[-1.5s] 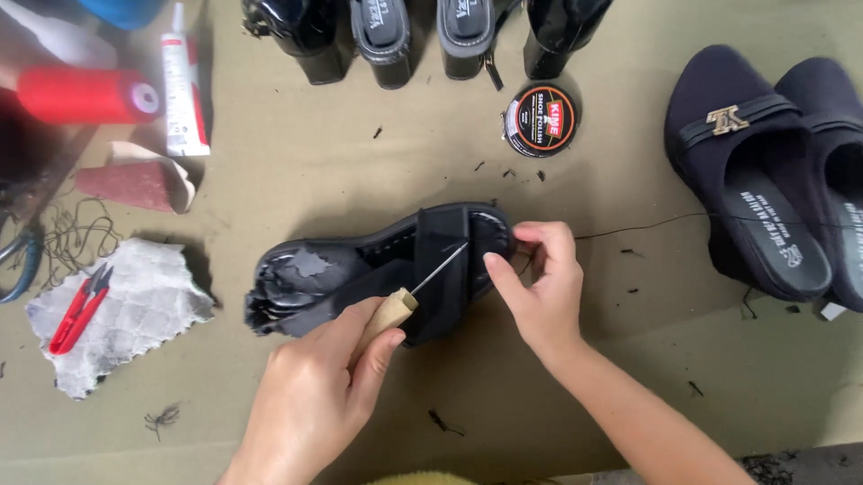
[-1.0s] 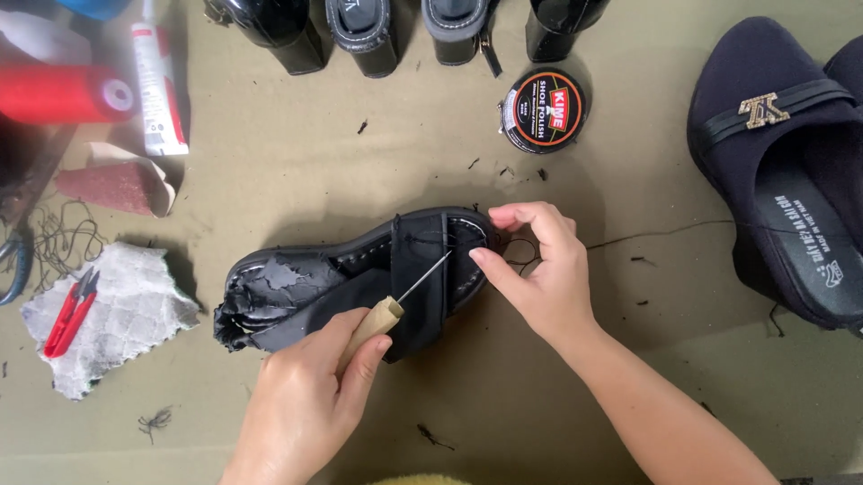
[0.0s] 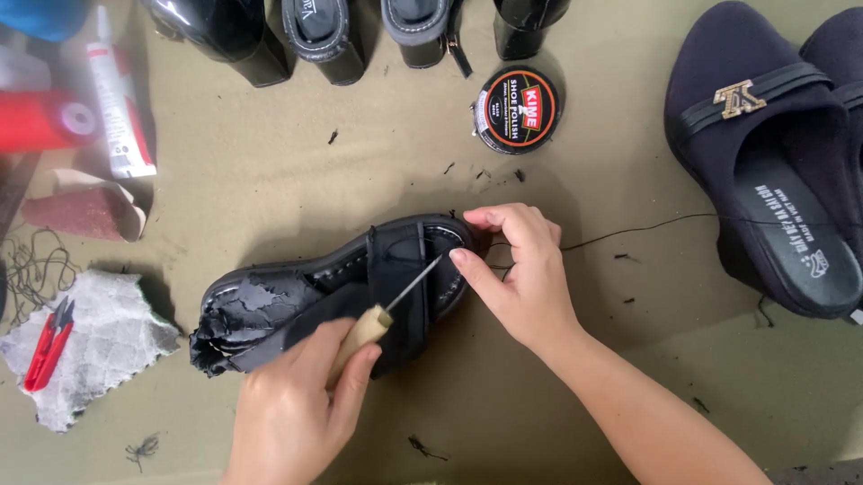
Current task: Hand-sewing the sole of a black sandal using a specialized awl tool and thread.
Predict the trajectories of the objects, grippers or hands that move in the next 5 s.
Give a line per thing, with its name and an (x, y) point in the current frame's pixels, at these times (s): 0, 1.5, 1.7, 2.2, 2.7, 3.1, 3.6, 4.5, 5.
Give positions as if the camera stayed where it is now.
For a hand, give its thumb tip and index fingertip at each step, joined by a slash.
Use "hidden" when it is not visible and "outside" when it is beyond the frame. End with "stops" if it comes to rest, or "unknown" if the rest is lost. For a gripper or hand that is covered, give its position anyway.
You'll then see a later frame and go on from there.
black sandal with peeling insole: (337, 294) (339, 279) (341, 272) (344, 266) (343, 258) (347, 256) (317, 286) (328, 269) (330, 273)
wooden-handled awl: (374, 322) (387, 283) (386, 280) (393, 274) (393, 264) (395, 262) (447, 287) (460, 315) (465, 320)
long black thread: (620, 232) (620, 232) (620, 232) (607, 248) (563, 265) (616, 237) (614, 234) (611, 237) (618, 237)
left hand: (364, 352)/(351, 344) (377, 301)/(358, 299) (377, 297)/(356, 295) (383, 288)/(354, 295) (387, 274)/(360, 277) (389, 273)/(363, 277) (446, 297)/(438, 268) (436, 272)/(437, 293) (417, 279)/(431, 304)
right hand: (457, 253)/(467, 224) (525, 250)/(526, 246) (486, 277)/(495, 250) (491, 246)/(494, 248) (622, 232)/(628, 242) (513, 272)/(503, 239) (502, 258)/(497, 254) (555, 268)/(512, 255) (555, 253)/(516, 247)

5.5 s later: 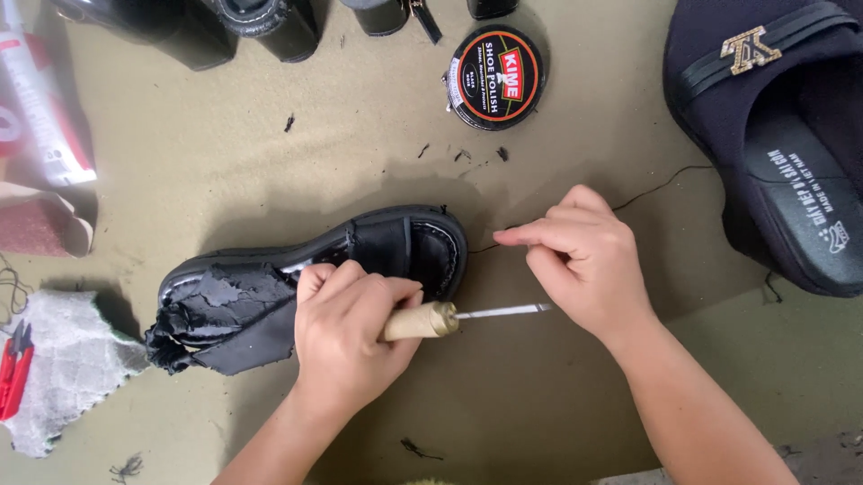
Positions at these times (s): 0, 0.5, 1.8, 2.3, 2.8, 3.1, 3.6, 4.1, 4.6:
black sandal with peeling insole: (290, 286) (285, 293) (276, 328) (276, 328) (276, 328) (276, 328) (305, 323) (319, 401) (320, 417)
wooden-handled awl: (434, 319) (404, 286) (45, 390) (83, 382) (73, 384) outside outside outside (59, 309)
long black thread: (620, 206) (647, 214) (618, 405) stops
left hand: (414, 285)/(408, 305) (391, 294)/(400, 291) (129, 418)/(132, 410) (159, 413)/(169, 401) (154, 408)/(159, 400) outside (2, 408)/outside (45, 373)/outside (141, 323)/(126, 286)
right hand: (546, 236)/(500, 237) (558, 244)/(515, 251) unknown

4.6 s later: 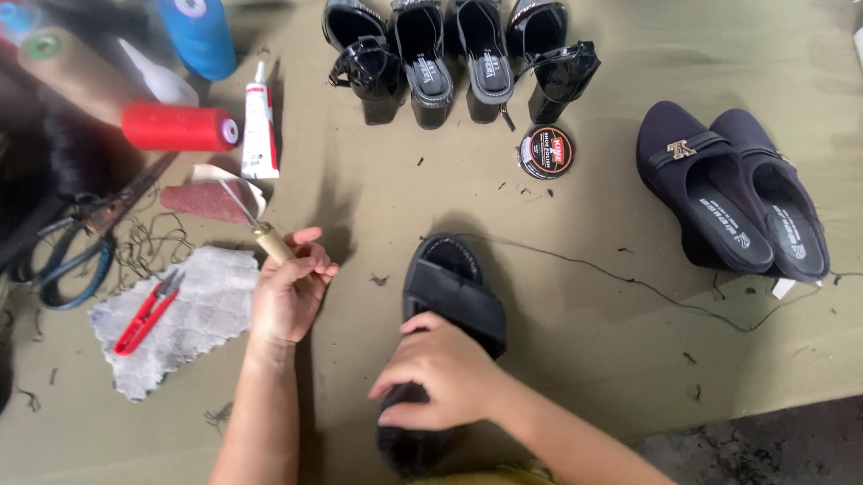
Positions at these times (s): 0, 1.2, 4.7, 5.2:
black sandal with peeling insole: (445, 330) (428, 371) (454, 331) (454, 337)
wooden-handled awl: (271, 241) (415, 302) (449, 285) (455, 279)
left hand: (313, 263)/(315, 235) (409, 315)/(398, 288) (426, 289)/(434, 273) (431, 282)/(437, 265)
right hand: (378, 420)/(376, 401) (439, 373)/(461, 320) (460, 316)/(463, 319) (456, 329)/(463, 322)

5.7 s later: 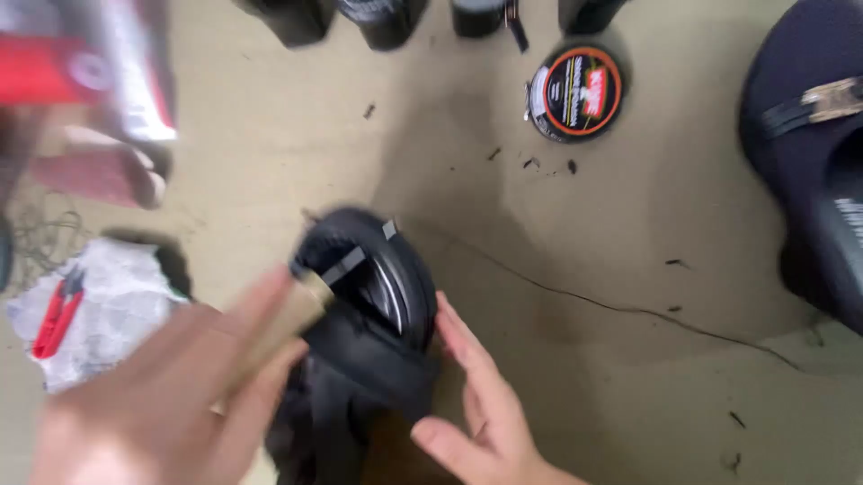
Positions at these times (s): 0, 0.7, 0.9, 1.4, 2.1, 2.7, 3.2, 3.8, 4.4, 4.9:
black sandal with peeling insole: (353, 357) (145, 437) (98, 468) outside (16, 484) outside outside outside outside outside
wooden-handled awl: (307, 296) (44, 457) outside outside outside outside outside outside outside outside
long black thread: (607, 306) (607, 306) (471, 179) (439, 43) (51, 73) outside outside hidden hidden hidden
left hand: (293, 348)/(288, 271) outside/(25, 411) outside outside outside outside outside outside outside/(36, 420) outside/(77, 418)
right hand: (420, 427)/(441, 330) (304, 394)/(272, 267) (296, 462)/(285, 382) unknown

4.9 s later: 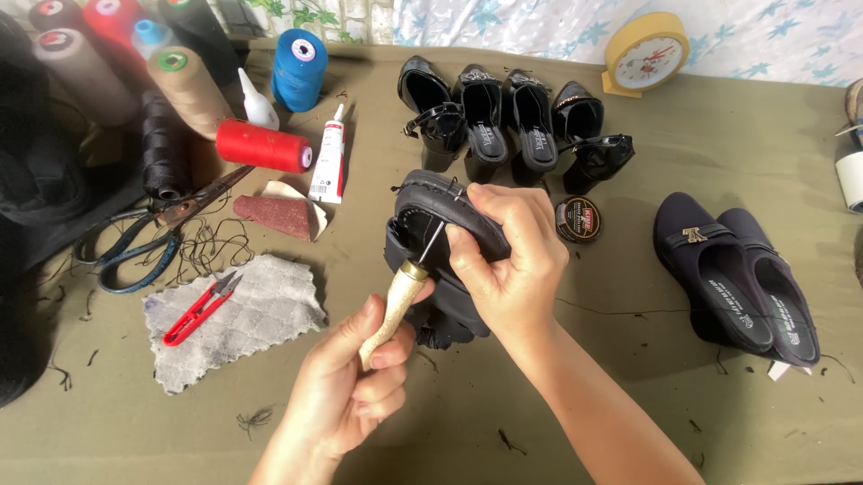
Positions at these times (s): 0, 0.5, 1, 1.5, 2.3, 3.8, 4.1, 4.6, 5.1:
black sandal with peeling insole: (438, 265) (443, 252) (450, 249) (449, 255) (489, 248) (484, 268) (488, 267) (446, 320) (455, 317)
wooden-handled awl: (407, 282) (410, 281) (414, 282) (409, 292) (410, 310) (404, 311) (370, 306) (397, 276) (426, 278)
long black thread: (620, 313) (620, 313) (620, 313) (620, 313) (620, 313) (620, 313) (620, 313) (620, 313) (590, 256)
left hand: (374, 303)/(428, 289) (377, 301)/(430, 288) (381, 303)/(414, 316) (377, 312)/(419, 295) (390, 343)/(404, 302) (397, 346)/(393, 296) (353, 349)/(366, 291) (406, 294)/(382, 292) (426, 296)/(408, 303)
right hand: (458, 222)/(474, 205) (469, 212)/(479, 195) (478, 206)/(482, 186) (474, 215)/(477, 192) (524, 201)/(531, 183) (503, 237)/(525, 216) (511, 232)/(533, 213) (507, 262)/(518, 249) (545, 282)/(548, 288)

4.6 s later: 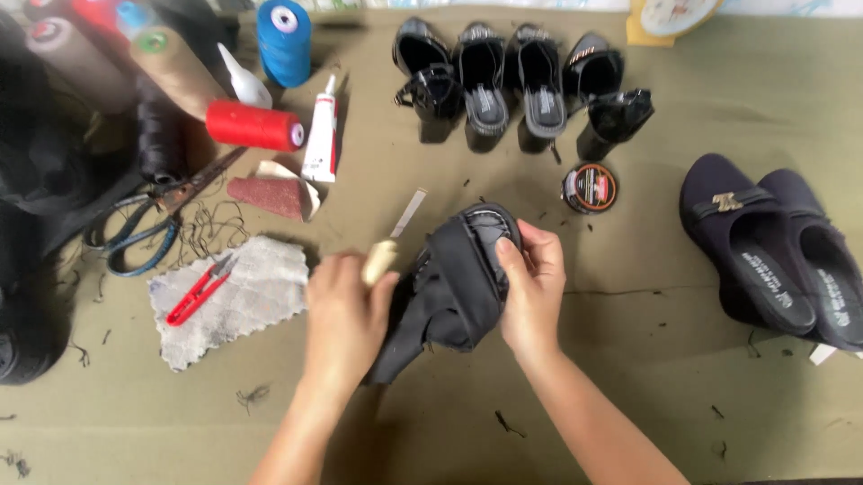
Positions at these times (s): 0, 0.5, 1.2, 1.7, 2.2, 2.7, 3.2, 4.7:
black sandal with peeling insole: (431, 303) (451, 298) (443, 303) (462, 284) (451, 288) (457, 304) (453, 304) (443, 308)
wooden-handled awl: (382, 257) (420, 258) (413, 264) (464, 242) (406, 235) (510, 224) (496, 215) (315, 323)
long black thread: (620, 292) (582, 237) (594, 230) (590, 232) (584, 241) (630, 286) stops
left hand: (391, 276)/(367, 275) (420, 277)/(401, 285) (416, 283)/(394, 286) (463, 255)/(450, 253) (416, 251)/(404, 241) (511, 240)/(502, 241) (501, 230)/(487, 236) (324, 330)/(323, 335)
right hand: (500, 240)/(514, 225) (550, 260)/(553, 267) (625, 234)/(641, 248) (575, 247)/(567, 243) (589, 234)/(592, 242) (550, 253)/(556, 221) (538, 255)/(536, 237) (516, 252)/(518, 249)

